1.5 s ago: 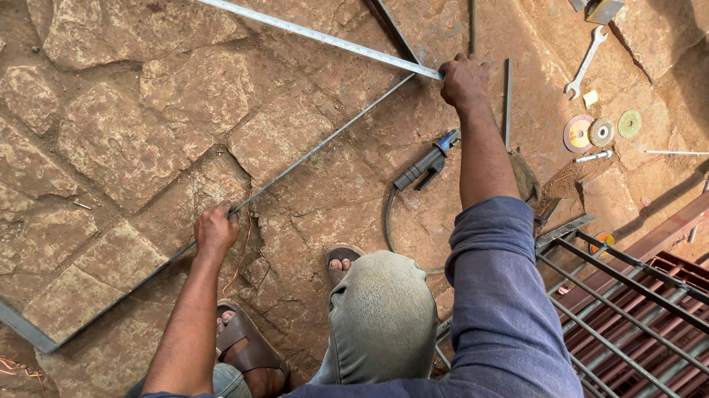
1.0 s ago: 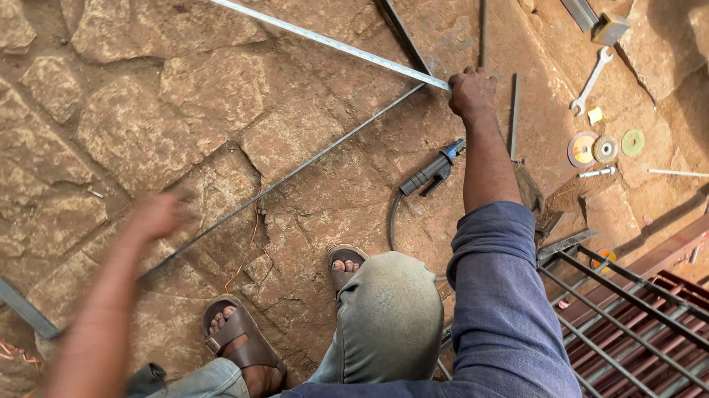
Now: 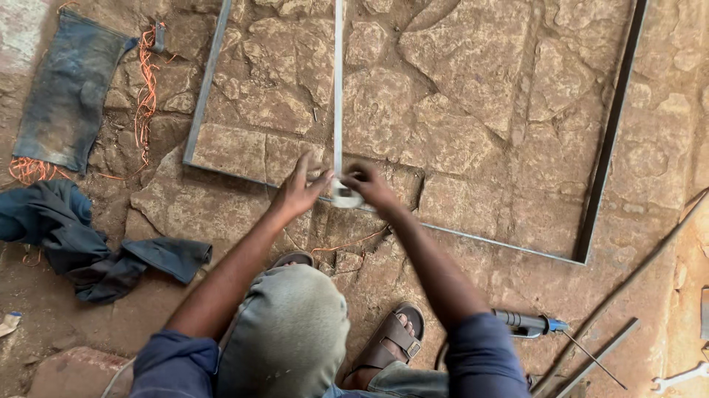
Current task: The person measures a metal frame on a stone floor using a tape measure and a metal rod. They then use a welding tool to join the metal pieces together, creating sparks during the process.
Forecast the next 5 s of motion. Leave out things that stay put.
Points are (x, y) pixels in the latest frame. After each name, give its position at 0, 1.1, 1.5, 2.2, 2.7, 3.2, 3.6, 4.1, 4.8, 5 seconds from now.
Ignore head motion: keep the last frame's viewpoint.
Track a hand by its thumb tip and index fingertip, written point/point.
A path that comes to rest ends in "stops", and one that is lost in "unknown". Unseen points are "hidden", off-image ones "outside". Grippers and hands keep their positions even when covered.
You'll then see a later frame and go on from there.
tape measure: (345, 193) (182, 149) (159, 162) (159, 151) (166, 147) (258, 188) (472, 221) (556, 294) (593, 298) (599, 282)
rectangular metal frame: (382, 214) (382, 214) (376, 204) (372, 193) (373, 188) (416, 228) stops
left hand: (331, 172)/(310, 147) (193, 145)/(183, 146) (174, 160)/(164, 156) (172, 150)/(163, 148) (180, 146)/(167, 143) (283, 183)/(272, 181) (507, 207)/(474, 181) (578, 277)/(543, 280) (650, 186)/(615, 152) (678, 166)/(659, 118)
right hand: (344, 175)/(343, 176) (332, 192)/(342, 178) (329, 205)/(337, 185) (329, 196)/(333, 179) (329, 191)/(333, 175) (436, 220)/(435, 187) (510, 290)/(530, 248) (546, 303)/(592, 289) (591, 301)/(604, 285) (596, 291)/(603, 275)

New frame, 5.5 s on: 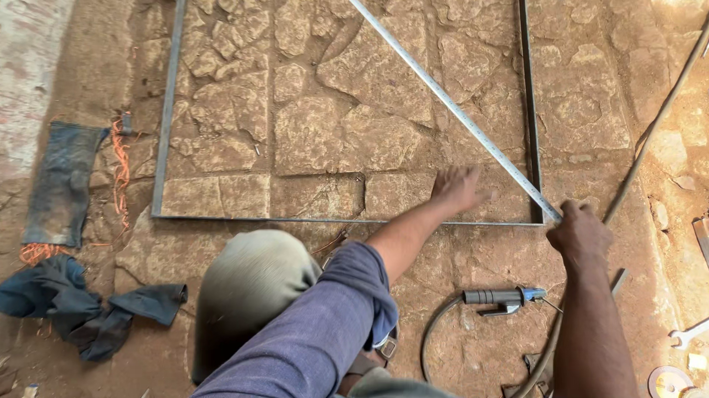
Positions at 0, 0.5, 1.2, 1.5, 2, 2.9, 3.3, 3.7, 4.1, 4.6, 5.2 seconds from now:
tape measure: (559, 220) (557, 260) (555, 265) (552, 268) (557, 270) (559, 265) (551, 256) (556, 256) (563, 255) (546, 254) (542, 254)
rectangular metal frame: (349, 221) (351, 226) (354, 229) (354, 231) (357, 229) (359, 227) (358, 232) (364, 228) (365, 226) (355, 226) (351, 225)
left hand: (492, 195)/(476, 172) (467, 238)/(461, 209) (450, 235)/(452, 236) (452, 234)/(454, 236) (452, 236)/(457, 235) (457, 231)/(463, 225) (463, 244)/(455, 225) (459, 240)/(451, 234) (457, 234)/(444, 226) (452, 240)/(444, 222) (450, 226)/(444, 227)
right hand: (557, 228)/(560, 212) (559, 270)/(556, 252) (556, 275)/(554, 258) (554, 277)/(551, 261) (557, 277)/(555, 261) (561, 275)/(563, 259) (554, 266)/(554, 254) (561, 264)/(558, 256) (571, 263)/(566, 255) (552, 261)/(549, 254) (547, 261)/(544, 253)

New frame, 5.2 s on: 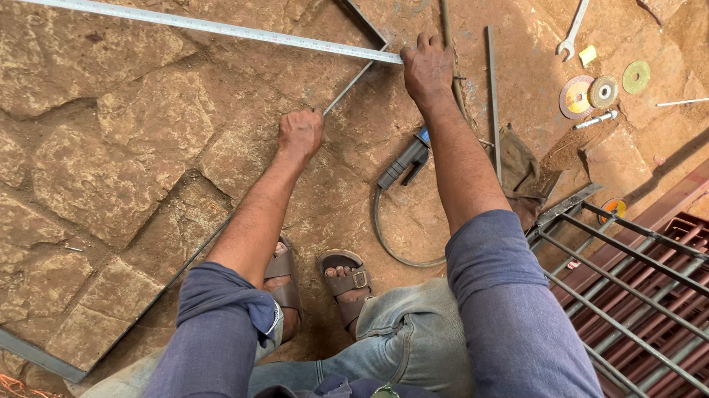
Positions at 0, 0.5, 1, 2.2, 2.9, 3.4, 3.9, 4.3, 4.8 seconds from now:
tape measure: (404, 60) (407, 60) (409, 61) (409, 64) (409, 61) (411, 60) (413, 50) (296, 133) (168, 295)
rectangular metal frame: (235, 212) (234, 214) (239, 214) (238, 216) (241, 214) (246, 213) (248, 220) stops
left hand: (313, 118)/(309, 124) (310, 128)/(309, 126) (307, 139)/(307, 133) (304, 137)/(306, 131) (306, 142)/(307, 130) (314, 141)/(312, 128) (242, 241)/(235, 217) outside/(266, 338) (140, 312)/(133, 297)
right hand: (414, 62)/(407, 56) (418, 67)/(412, 58) (417, 66)/(412, 59) (417, 67)/(413, 61) (418, 65)/(414, 58) (419, 63)/(416, 59) (422, 51)/(416, 32) (292, 140)/(278, 124) (131, 287)/(158, 282)

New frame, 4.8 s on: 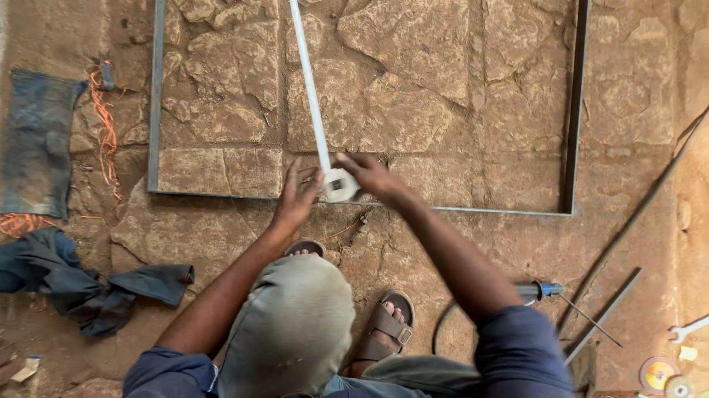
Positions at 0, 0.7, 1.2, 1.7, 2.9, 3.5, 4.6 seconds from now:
tape measure: (338, 185) (187, 190) (135, 216) (137, 194) (130, 192) (132, 193) (267, 180)
rectangular metal frame: (360, 203) (370, 206) (367, 214) (369, 191) (368, 179) (374, 179) (375, 205)
left hand: (322, 175)/(301, 155) (200, 181)/(194, 171) (153, 211)/(142, 209) (153, 190)/(142, 190) (142, 190)/(136, 189) (145, 193)/(139, 192) (282, 169)/(280, 171)
right hand: (342, 157)/(335, 168) (323, 220)/(326, 197) (337, 211)/(338, 207) (329, 189)/(329, 184) (330, 181)/(334, 179) (334, 181)/(337, 178) (340, 206)/(341, 202)

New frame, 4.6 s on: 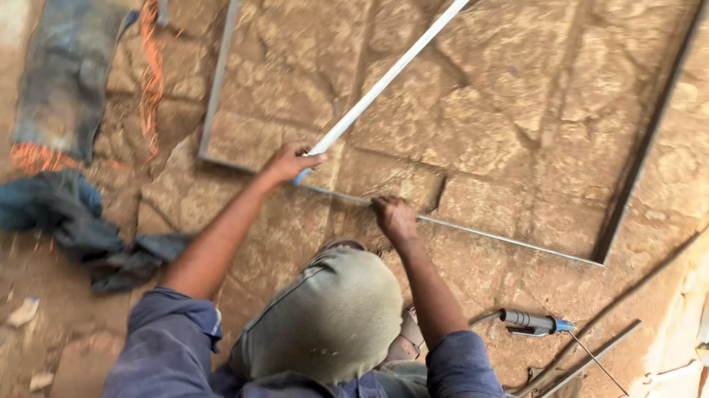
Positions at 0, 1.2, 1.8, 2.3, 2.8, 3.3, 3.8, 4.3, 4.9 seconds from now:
tape measure: (304, 166) (326, 153) hidden hidden hidden hidden hidden hidden hidden
rectangular metal frame: (397, 210) (403, 218) (415, 202) (424, 190) (419, 192) (417, 185) (417, 179) (413, 176) (412, 174)
black and blue welding electrode holder: (535, 323) (535, 323) (535, 323) (535, 323) (535, 323) (535, 323) (534, 299) (609, 338) (597, 306)
left hand: (324, 159)/(318, 159) (348, 137)/(302, 108) (423, 255)/(437, 201) (503, 300)/(523, 260) (416, 163)/(411, 149) (392, 183)/(378, 174) (388, 176)/(374, 169) (378, 175)/(375, 164) (376, 173)/(372, 160)
right hand: (371, 207)/(371, 203) (365, 211)/(367, 207) (378, 194)/(374, 192) (384, 178)/(380, 185) (380, 177)/(377, 164) (509, 250)/(521, 241) (522, 291)/(552, 312) (606, 336)/(617, 338) (573, 295)/(604, 308)

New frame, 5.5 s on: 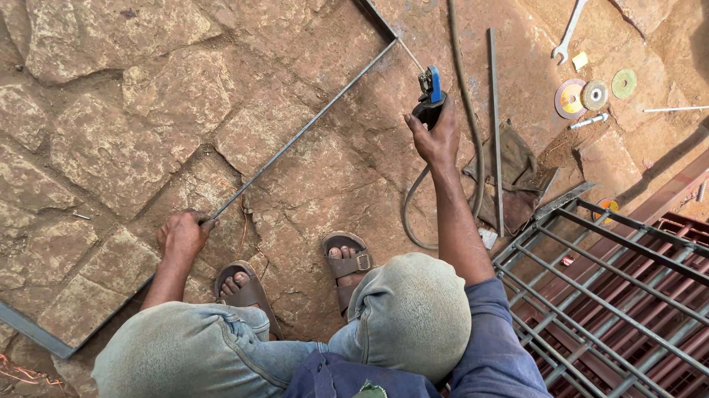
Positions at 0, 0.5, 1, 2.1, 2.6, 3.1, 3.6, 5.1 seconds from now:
rectangular metal frame: (240, 191) (241, 190) (241, 189) (257, 204) (255, 211) (243, 215) (233, 214) (256, 208)
black and blue welding electrode holder: (430, 99) (433, 98) (429, 94) (443, 178) (459, 149) (437, 196) (447, 117) (439, 113)
left hand: (214, 226)/(204, 221) (216, 227)/(206, 224) (216, 225)/(205, 222) (212, 236)/(217, 236) (218, 241)/(220, 240) (212, 238)/(214, 236) (222, 229)/(218, 224) (258, 214)/(249, 204)
right hand: (407, 118)/(437, 95) (408, 117)/(440, 98) (406, 114)/(442, 89) (437, 155)/(431, 155) (450, 163)/(472, 146) (433, 181)/(434, 177) (428, 140)/(454, 114) (423, 144)/(440, 129)

